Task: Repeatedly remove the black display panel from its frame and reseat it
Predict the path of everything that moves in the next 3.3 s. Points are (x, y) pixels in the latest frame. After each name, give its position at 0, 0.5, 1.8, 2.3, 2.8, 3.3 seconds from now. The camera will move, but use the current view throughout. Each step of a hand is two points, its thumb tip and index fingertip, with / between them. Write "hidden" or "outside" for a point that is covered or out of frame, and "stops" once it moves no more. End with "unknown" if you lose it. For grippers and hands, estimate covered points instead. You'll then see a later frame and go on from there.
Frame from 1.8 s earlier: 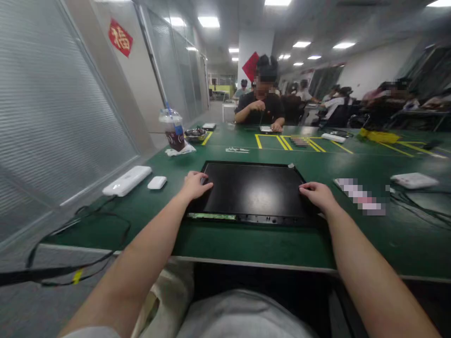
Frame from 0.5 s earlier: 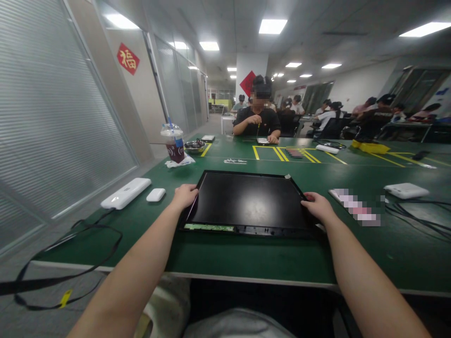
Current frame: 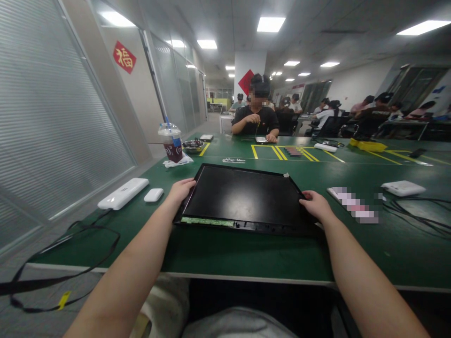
black display panel: (245, 194) (244, 192) (246, 195) (246, 196) (246, 195) (251, 184)
right hand: (300, 200)/(300, 195) (300, 201)/(300, 194) (301, 201)/(296, 197) (300, 201)/(296, 196) (299, 198)/(297, 195) (304, 187)/(306, 186)

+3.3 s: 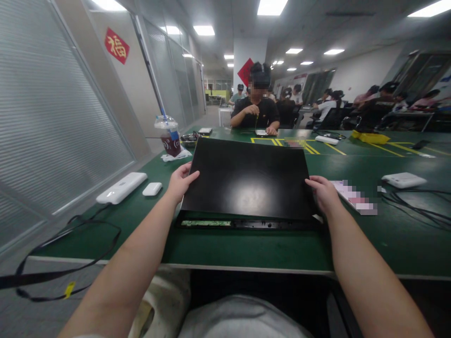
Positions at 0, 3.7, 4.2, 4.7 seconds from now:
black display panel: (250, 177) hidden hidden (329, 176)
left hand: (201, 173)/(197, 169) (183, 165)/(200, 169) (185, 166)/(189, 173) (185, 167)/(184, 175)

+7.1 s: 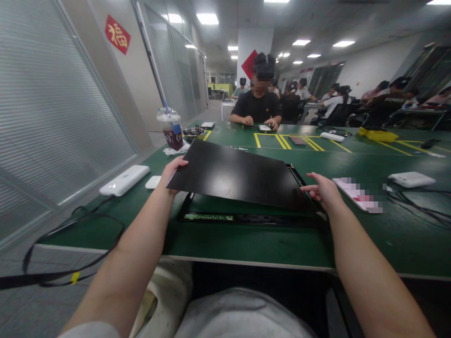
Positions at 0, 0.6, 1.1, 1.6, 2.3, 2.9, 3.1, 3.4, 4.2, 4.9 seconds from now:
black display panel: (237, 175) (243, 178) (245, 179) (246, 181) (248, 184) stops
left hand: (187, 164)/(190, 157) (196, 167)/(198, 161) (197, 170)/(200, 164) (201, 172)/(203, 167) (208, 179)/(201, 176) (207, 183)/(203, 177) stops
right hand: (310, 174)/(305, 175) (319, 172)/(310, 176) (318, 172)/(311, 178) (317, 174)/(311, 180) (309, 184)/(308, 183) (309, 185)/(308, 186) (309, 185)/(308, 185) (308, 185)/(308, 185) (308, 184)/(308, 185) (301, 189)/(303, 187)

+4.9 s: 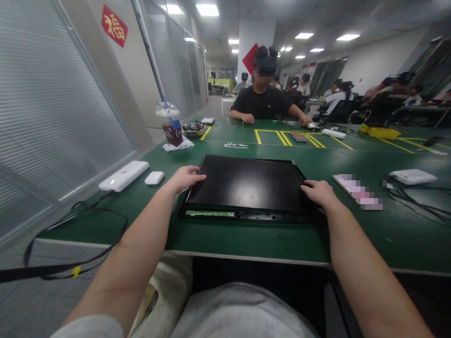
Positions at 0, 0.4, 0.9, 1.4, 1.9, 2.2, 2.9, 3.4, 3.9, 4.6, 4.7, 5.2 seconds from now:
left hand: (209, 179)/(205, 173) (207, 181)/(205, 177) (207, 182)/(204, 179) (208, 183)/(203, 178) (207, 184)/(204, 179) (206, 184)/(204, 176) (226, 210)/(234, 191) (227, 211)/(237, 199) (227, 210)/(238, 204) (202, 173)/(201, 171) (203, 174)/(202, 172) (203, 177)/(198, 172)
right hand: (302, 185)/(304, 183) (298, 187)/(302, 184) (298, 188)/(302, 185) (297, 189)/(301, 185) (297, 188)/(300, 184) (297, 188)/(300, 184) (298, 188)/(302, 184) (296, 187)/(302, 185) (294, 188)/(302, 185) (324, 166)/(322, 178) (326, 166)/(325, 178) (331, 170)/(338, 184)

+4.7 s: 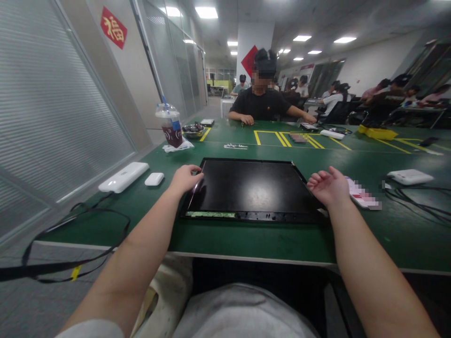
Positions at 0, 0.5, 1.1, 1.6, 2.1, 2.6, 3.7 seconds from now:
left hand: (202, 175)/(201, 172) (202, 178)/(198, 173) (204, 178)/(197, 171) (200, 178)/(198, 175) (200, 175)/(203, 173) (203, 167)/(203, 164) (204, 168)/(206, 164)
right hand: (325, 166)/(324, 178) (330, 170)/(336, 184) (337, 171)/(325, 172) (337, 165)/(311, 158) (298, 187)/(298, 182) stops

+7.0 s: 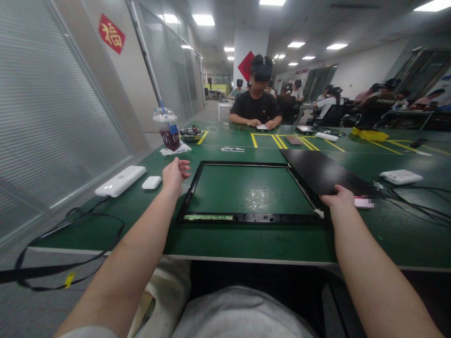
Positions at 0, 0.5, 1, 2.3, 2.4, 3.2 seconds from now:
black display panel: hidden (325, 171) (292, 156) (255, 169) (254, 173) (252, 180)
left hand: (178, 158)/(187, 163) (181, 159)/(189, 164) (193, 161)/(191, 163) (201, 171)/(196, 168) (202, 171)/(197, 170) (206, 177)/(196, 176)

